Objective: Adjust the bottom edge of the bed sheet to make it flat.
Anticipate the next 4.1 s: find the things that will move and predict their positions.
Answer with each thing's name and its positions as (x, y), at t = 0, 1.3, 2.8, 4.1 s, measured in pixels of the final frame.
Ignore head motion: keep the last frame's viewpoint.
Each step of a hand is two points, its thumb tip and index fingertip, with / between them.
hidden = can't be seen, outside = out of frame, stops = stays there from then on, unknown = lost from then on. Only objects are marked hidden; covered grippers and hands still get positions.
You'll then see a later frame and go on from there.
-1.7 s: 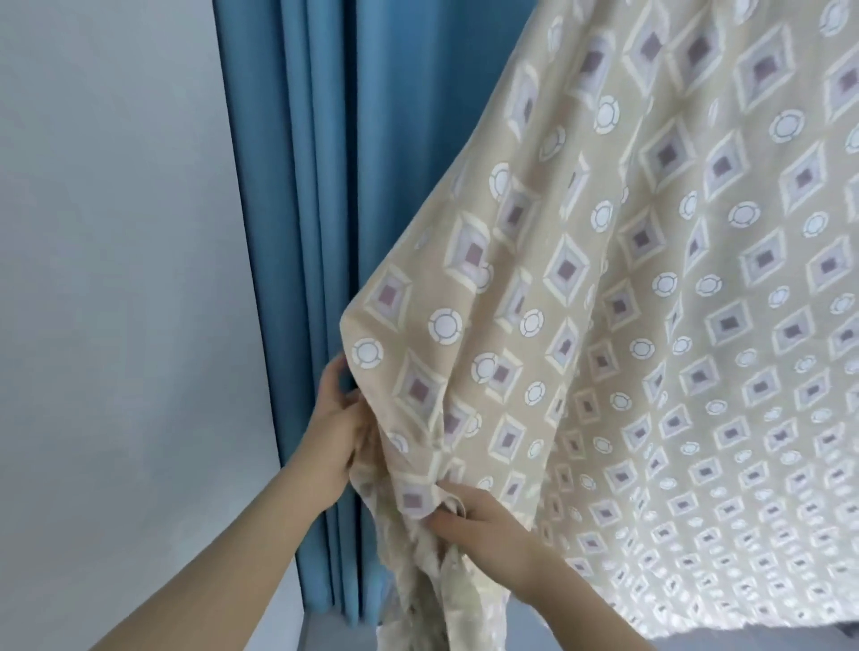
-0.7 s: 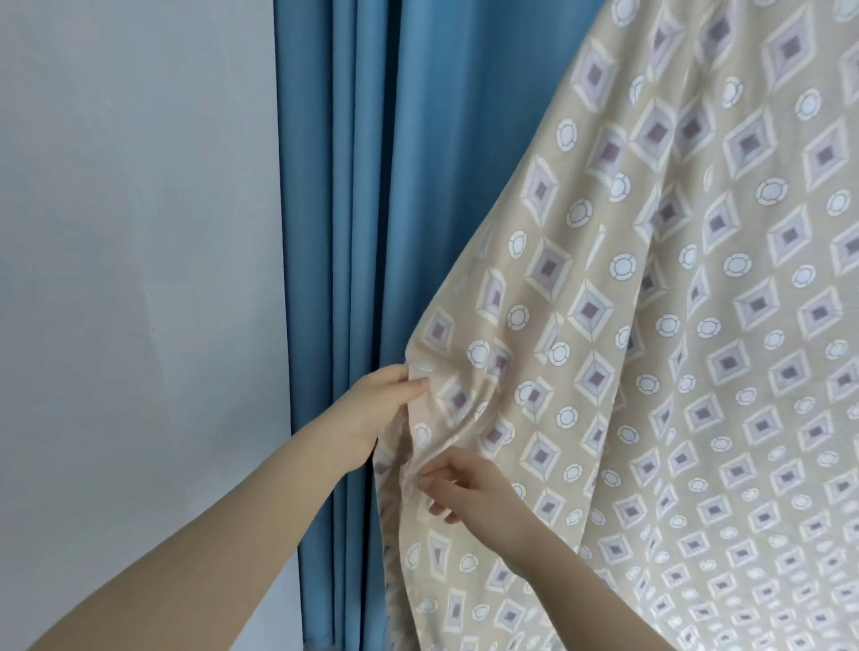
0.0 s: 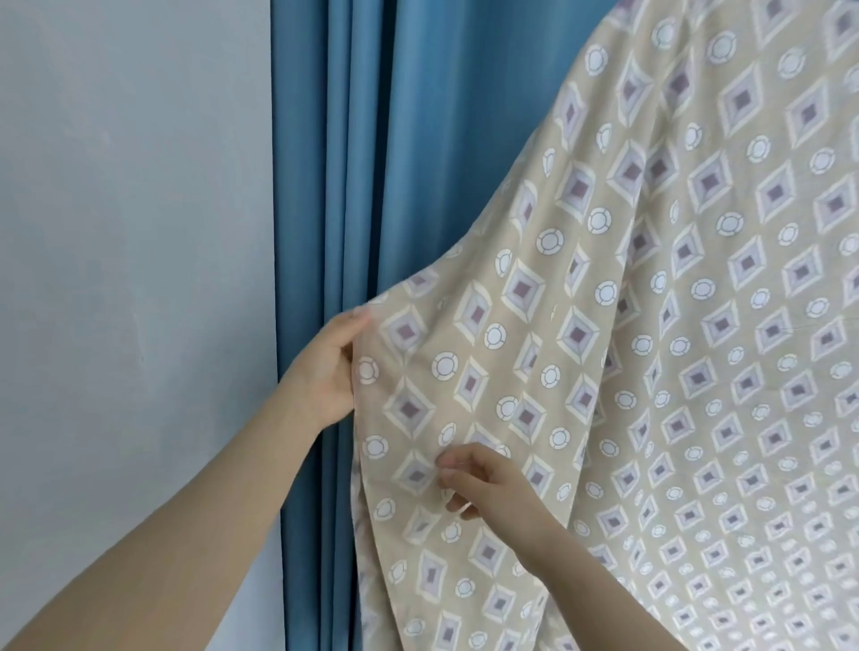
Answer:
beige diamond-patterned bed sheet: (658, 369) (662, 335) (648, 291) (689, 259)
left hand: (377, 311)/(388, 313) (381, 165)/(389, 157) (328, 136)/(289, 101) (544, 114)/(540, 143)
right hand: (444, 475)/(433, 467) (449, 442)/(441, 435) (487, 261)/(473, 251) (629, 187)/(633, 186)

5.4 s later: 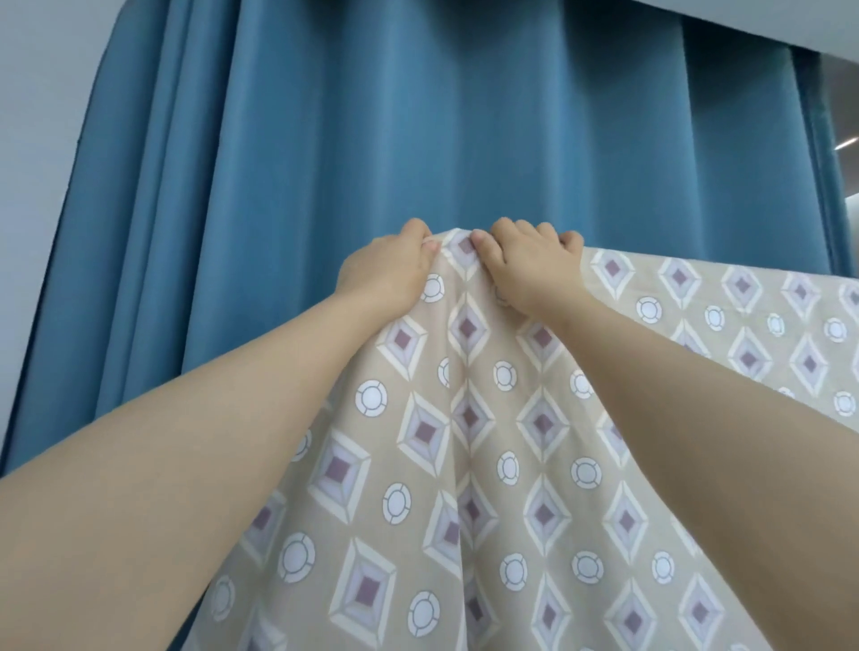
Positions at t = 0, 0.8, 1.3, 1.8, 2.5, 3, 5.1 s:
beige diamond-patterned bed sheet: (550, 470) (567, 497) outside outside outside outside outside
left hand: (428, 230)/(419, 243) (423, 330)/(408, 280) outside outside outside unknown
right hand: (481, 226)/(496, 254) (527, 336)/(529, 284) outside/(597, 638) outside outside unknown

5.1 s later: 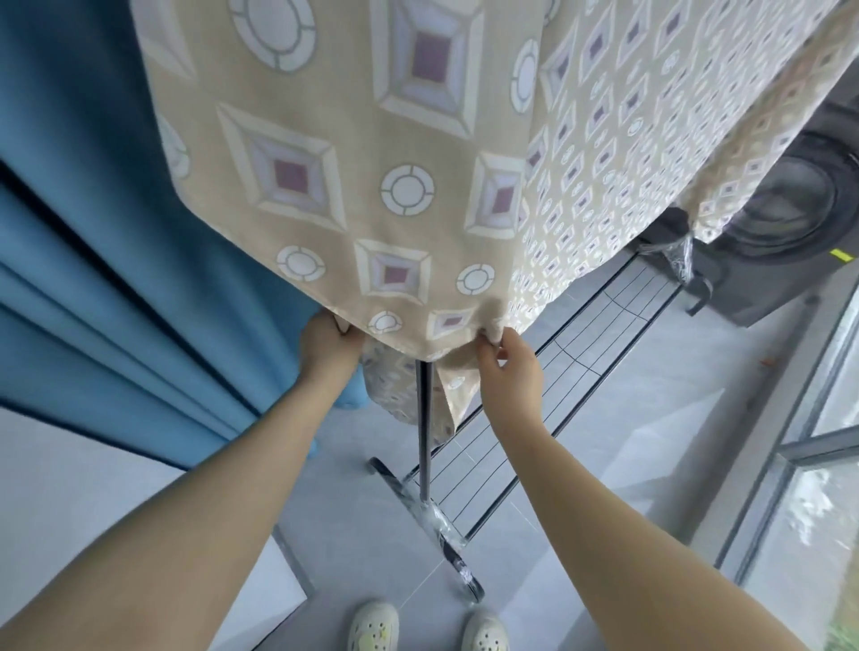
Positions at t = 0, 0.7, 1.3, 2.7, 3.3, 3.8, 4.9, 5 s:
beige diamond-patterned bed sheet: (537, 154) (529, 167) (533, 171) (531, 178) (579, 159) (525, 165) (557, 94) (556, 86)
left hand: (355, 323)/(346, 319) (353, 406)/(334, 432) (408, 420)/(381, 404) (340, 409)/(342, 418) (372, 422)/(371, 431) (238, 431)/(263, 430) (206, 337)/(218, 368) (183, 324)/(208, 372)
right hand: (487, 338)/(477, 353) (482, 379)/(481, 387) (474, 397)/(501, 392) (464, 355)/(473, 337) (538, 441)/(514, 445) (312, 527)/(303, 528) (308, 378)/(332, 356) (332, 364)/(331, 358)

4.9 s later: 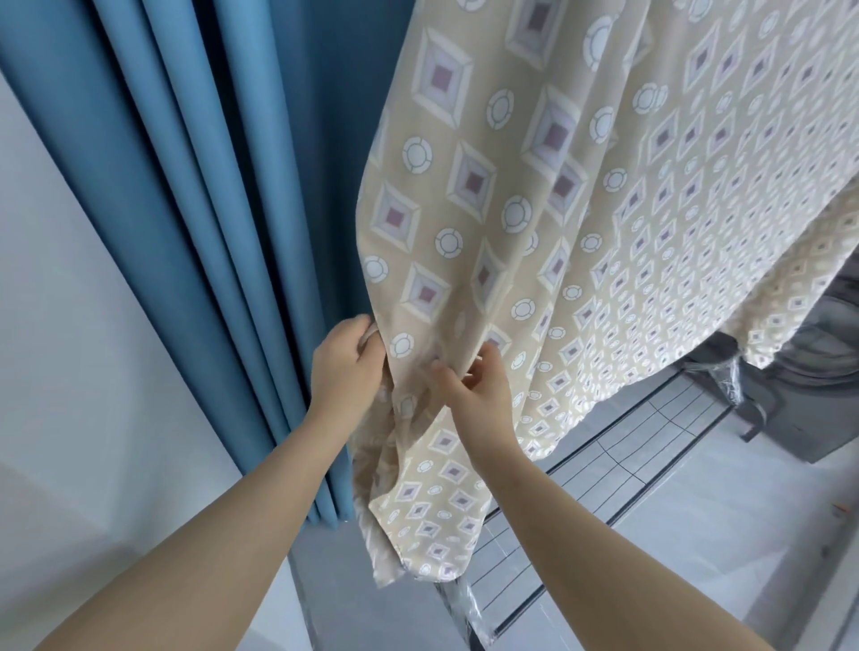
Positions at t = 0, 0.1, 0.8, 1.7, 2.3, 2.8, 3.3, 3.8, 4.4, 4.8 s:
beige diamond-patterned bed sheet: (604, 221) (604, 216) (606, 192) (647, 138) (708, 30) (738, 18) (653, 123) stops
left hand: (377, 328)/(378, 349) (367, 318)/(376, 347) (321, 332)/(344, 314) (342, 153)/(395, 188) outside outside (829, 4)/outside outside outside outside
right hand: (435, 361)/(449, 352) (449, 356)/(449, 353) (443, 324)/(455, 326) (445, 270)/(454, 269) (485, 67)/(489, 53) (533, 30)/outside (854, 73)/outside outside outside outside

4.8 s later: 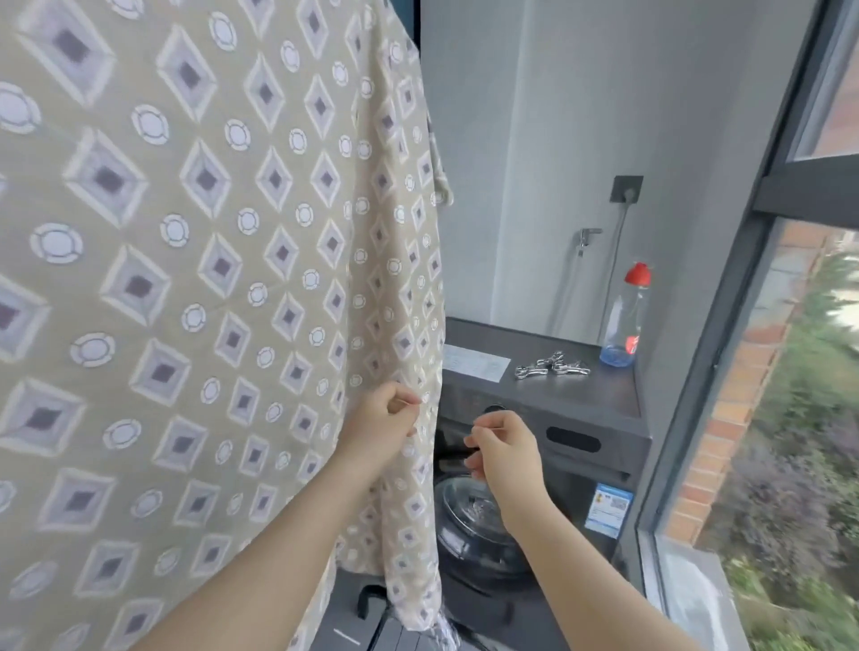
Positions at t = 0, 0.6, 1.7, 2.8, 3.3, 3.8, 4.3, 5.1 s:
beige diamond-patterned bed sheet: (208, 295) (208, 295) (46, 340) (83, 308) (60, 243) (84, 175) (172, 172) (197, 169)
left hand: (412, 403)/(422, 400) (397, 303)/(377, 284) (396, 283)/(398, 278) (410, 271)/(412, 273) (415, 183)/(412, 177) (418, 123)/(419, 118) (432, 71)/(429, 77) (447, 55)/(441, 59)
right hand: (481, 432)/(473, 426) (446, 319)/(439, 311) (404, 297)/(400, 294) (426, 303)/(424, 302) (412, 211)/(401, 206) (441, 156)/(436, 156) (472, 130)/(470, 130) (494, 117)/(496, 116)

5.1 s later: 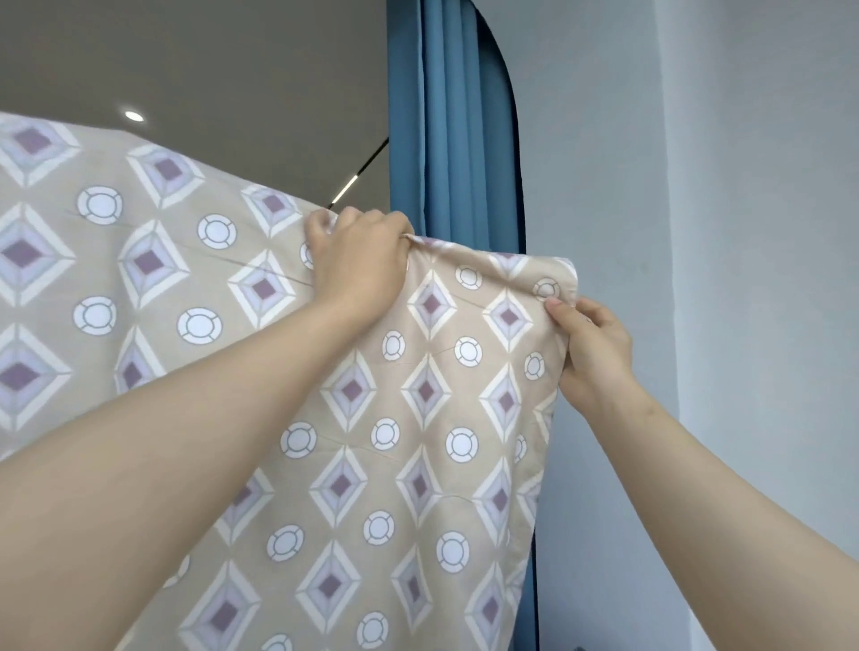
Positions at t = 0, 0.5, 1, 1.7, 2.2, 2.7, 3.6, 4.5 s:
beige diamond-patterned bed sheet: (255, 383) (252, 372) (246, 409) (169, 467) (181, 498) (99, 551) outside outside
left hand: (395, 222)/(403, 231) (413, 252)/(416, 242) (462, 347)/(444, 313) (371, 448)/(381, 449) (397, 512)/(393, 488) (316, 627)/(340, 575) outside outside
right hand: (544, 301)/(555, 298) (537, 288)/(548, 289) (521, 357)/(523, 357) (457, 468)/(445, 429) (439, 551)/(435, 558) (418, 602)/(422, 627) outside outside

